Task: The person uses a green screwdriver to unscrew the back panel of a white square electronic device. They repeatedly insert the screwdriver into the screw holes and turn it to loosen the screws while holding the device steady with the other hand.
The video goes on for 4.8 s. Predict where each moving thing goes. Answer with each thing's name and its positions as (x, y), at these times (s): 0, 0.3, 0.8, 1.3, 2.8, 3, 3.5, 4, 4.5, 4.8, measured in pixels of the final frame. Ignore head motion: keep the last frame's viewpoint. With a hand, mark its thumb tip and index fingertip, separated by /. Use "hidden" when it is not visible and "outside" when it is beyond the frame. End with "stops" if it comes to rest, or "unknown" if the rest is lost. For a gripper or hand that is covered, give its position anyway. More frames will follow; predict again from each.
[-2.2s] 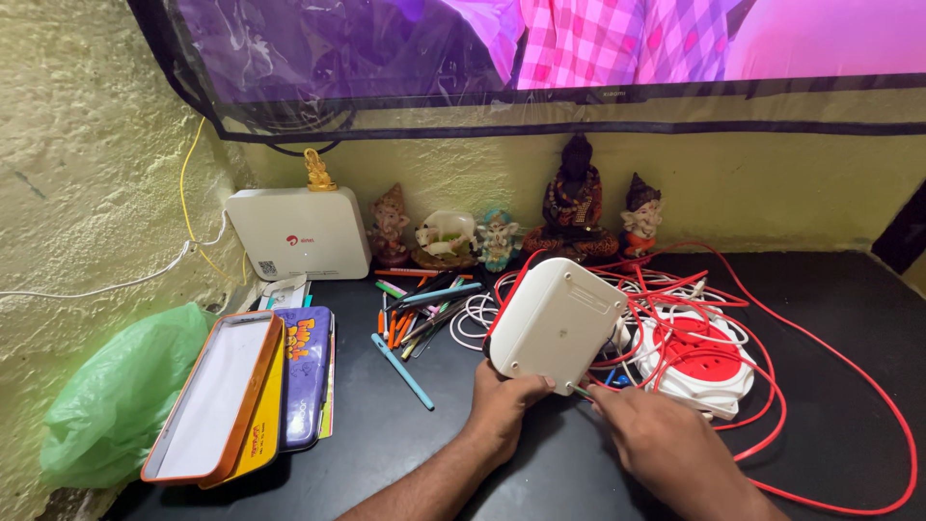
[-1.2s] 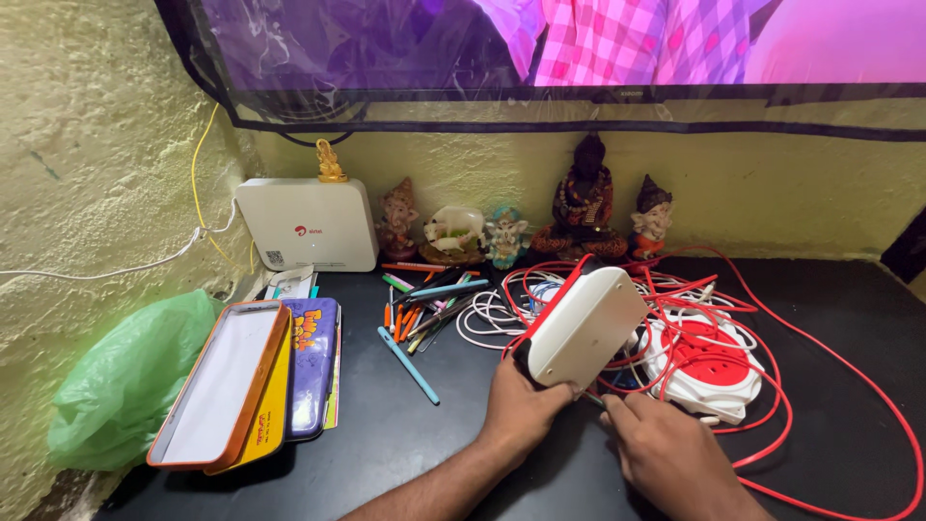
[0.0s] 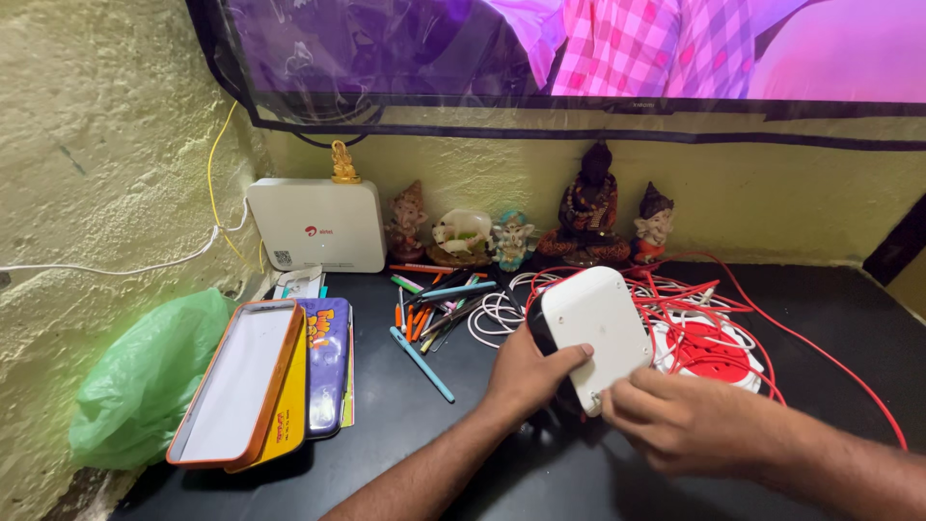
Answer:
white and red square extension box: (590, 336) (580, 333) (574, 307) (611, 328) (590, 373) (587, 366) (612, 361) (613, 364) (616, 368) (620, 372)
green screwdriver: (615, 368) (622, 346) (680, 355) (675, 364) (660, 377) (636, 423) (667, 425) (671, 419) (664, 414) (664, 413)
left hand: (589, 347)/(576, 317) (567, 347)/(560, 330) (556, 345)/(555, 316) (591, 406)/(607, 351) (561, 367)/(568, 308) (552, 350)/(554, 306) (603, 407)/(575, 306) (619, 465)/(561, 323) (611, 456)/(581, 330) (613, 461)/(585, 333)
right hand: (664, 436)/(637, 401) (658, 363)/(635, 335) (663, 365)/(657, 350) (645, 366)/(639, 335) (642, 382)/(632, 338) (604, 439)/(616, 345) (611, 453)/(639, 340) (641, 450)/(633, 350) (636, 461)/(640, 320) (640, 463)/(651, 312)

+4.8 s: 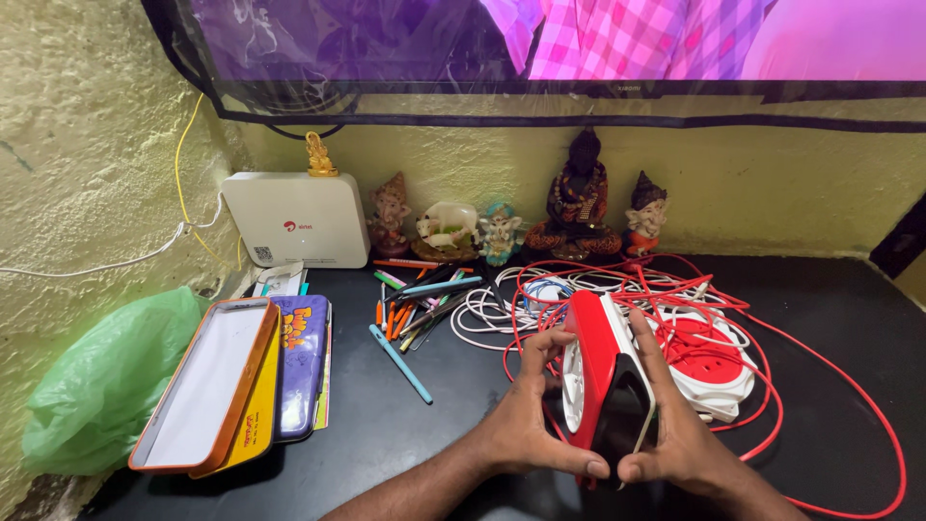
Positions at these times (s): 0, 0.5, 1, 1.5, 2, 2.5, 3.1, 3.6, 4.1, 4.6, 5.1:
white and red square extension box: (605, 376) (607, 377) (602, 377) (591, 369) (618, 343) (548, 319) (553, 326) (579, 348) stops
green screwdriver: (651, 419) (650, 417) (650, 414) (633, 416) (634, 385) (634, 360) (637, 368) (624, 372) (609, 376) (645, 364) (636, 361)
left hand: (596, 473)/(569, 333) (596, 461)/(568, 341) (590, 447)/(562, 342) (580, 425)/(552, 340) (616, 482)/(590, 340) (534, 349)/(535, 331) (513, 365)/(525, 331) (531, 383)/(548, 338) (557, 387)/(557, 348) (556, 367)/(555, 337) (550, 367)/(549, 335)
right hand: (624, 477)/(639, 311) (620, 467)/(642, 312) (621, 455)/(641, 310) (606, 457)/(617, 322) (647, 385)/(615, 350) (627, 371)/(613, 343) (632, 389)/(629, 326) (627, 391)/(623, 368) (622, 393)/(619, 370) (669, 362)/(683, 326) (650, 384)/(664, 356)

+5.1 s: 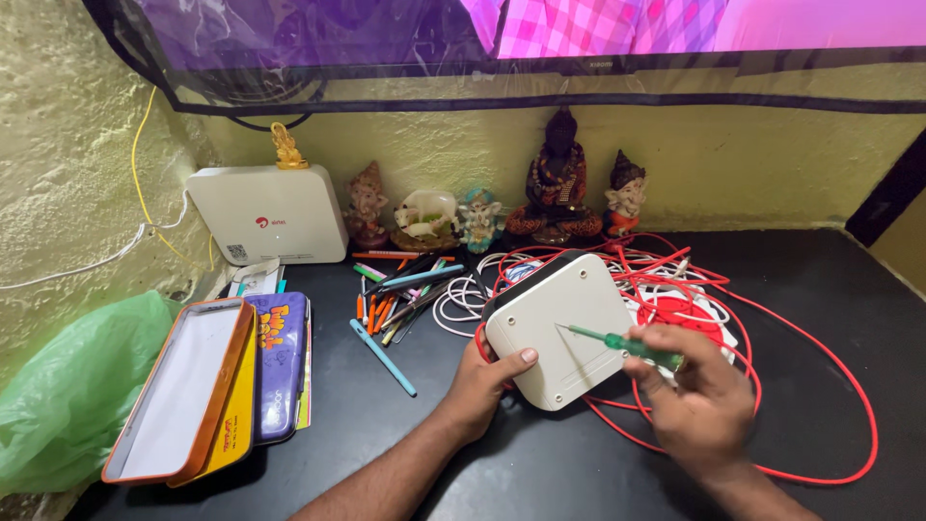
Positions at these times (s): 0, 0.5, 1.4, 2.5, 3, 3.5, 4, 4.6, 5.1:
green screwdriver: (619, 343) (582, 351) (551, 303) hidden hidden hidden (516, 319) (516, 352) (516, 322)
right hand: (633, 365)/(646, 336) (560, 353)/(585, 325) (555, 314)/(553, 287) (532, 340)/(511, 320) (527, 356)/(501, 333) (526, 345)/(506, 318) (520, 351)/(504, 322) (524, 377)/(476, 356) (517, 369)/(498, 332)

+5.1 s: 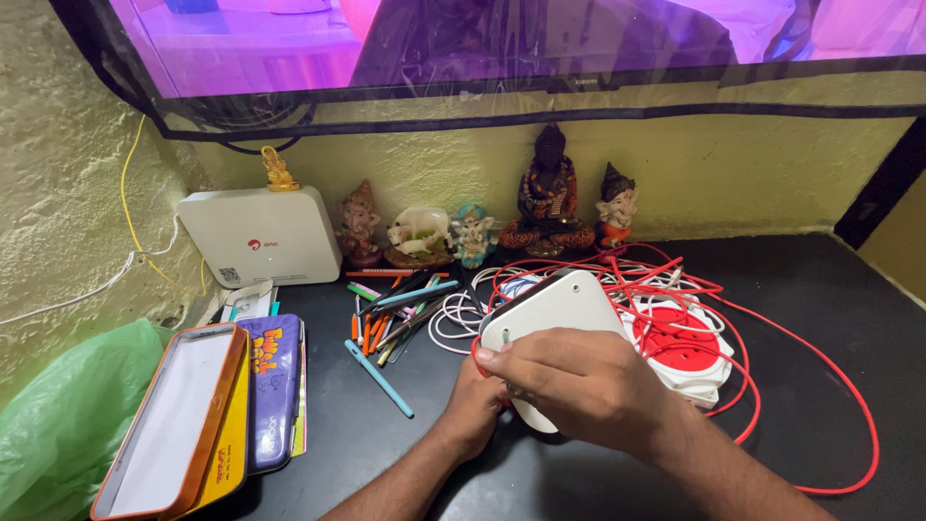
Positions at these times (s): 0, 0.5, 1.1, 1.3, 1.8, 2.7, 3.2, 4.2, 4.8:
green screwdriver: (506, 343) (534, 326) (569, 305) (562, 318) (538, 339) (517, 340) (517, 346) stops
right hand: (509, 391)/(489, 354) (520, 392)/(473, 369) (565, 317)/(582, 284) (551, 326)/(565, 299) (536, 350)/(545, 328) (538, 362)/(516, 344) (512, 388)/(505, 356) (521, 401)/(492, 380) (524, 379)/(497, 356)

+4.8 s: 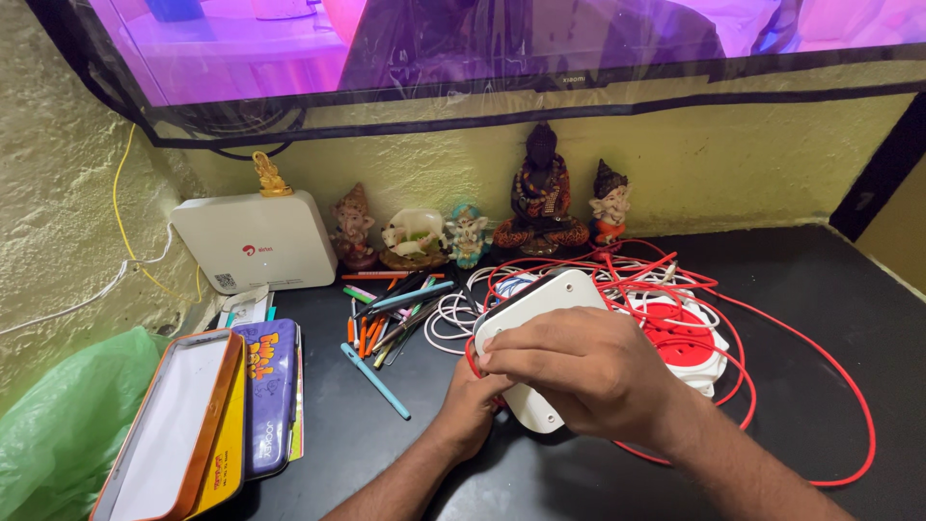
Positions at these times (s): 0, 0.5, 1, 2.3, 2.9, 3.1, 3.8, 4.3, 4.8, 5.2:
right hand: (515, 378)/(486, 357) (502, 394)/(500, 367) (509, 399)/(486, 370) (511, 368)/(489, 347) (495, 382)/(501, 352) (503, 376)/(495, 349) (541, 346)/(512, 321) (554, 358)/(517, 328) (551, 362)/(507, 337) (533, 377)/(492, 349)

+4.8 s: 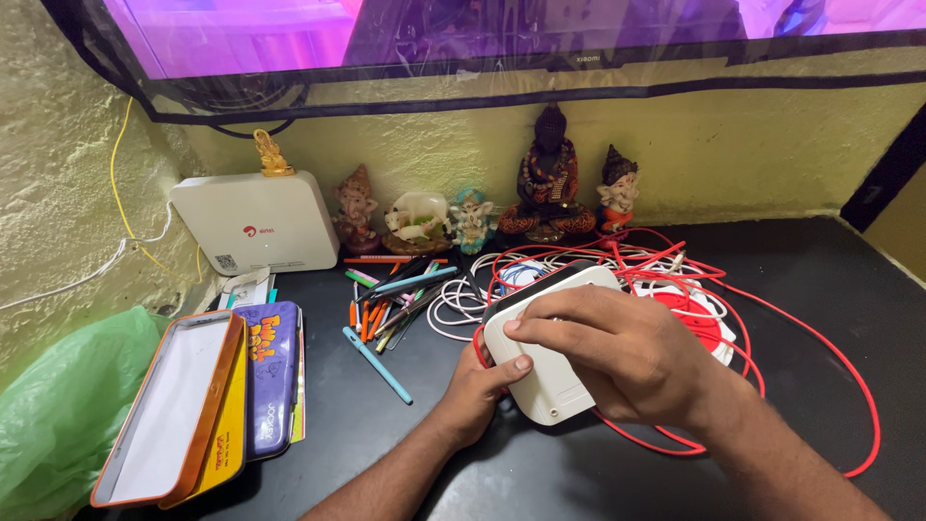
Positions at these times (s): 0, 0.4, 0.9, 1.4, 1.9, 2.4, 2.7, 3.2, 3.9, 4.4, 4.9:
green screwdriver: hidden hidden hidden hidden hidden (513, 353) (525, 354) (511, 331) (513, 331) hidden hidden
left hand: (527, 361)/(530, 321) (522, 364)/(526, 322) (518, 367)/(525, 325) (519, 357)/(532, 341) (518, 354)/(529, 330) (518, 372)/(531, 363) (525, 369)/(527, 379) (522, 368)/(532, 344) (516, 353)/(525, 324) (514, 340)/(529, 332) (528, 357)/(530, 325)
right hand: (561, 351)/(516, 325) (541, 366)/(501, 336) (530, 368)/(494, 344) (524, 385)/(473, 363) (509, 383)/(479, 359) (497, 358)/(519, 348) (489, 355)/(536, 357) (501, 365)/(494, 339) (502, 385)/(492, 344) (515, 374)/(479, 359) (533, 355)/(514, 331)

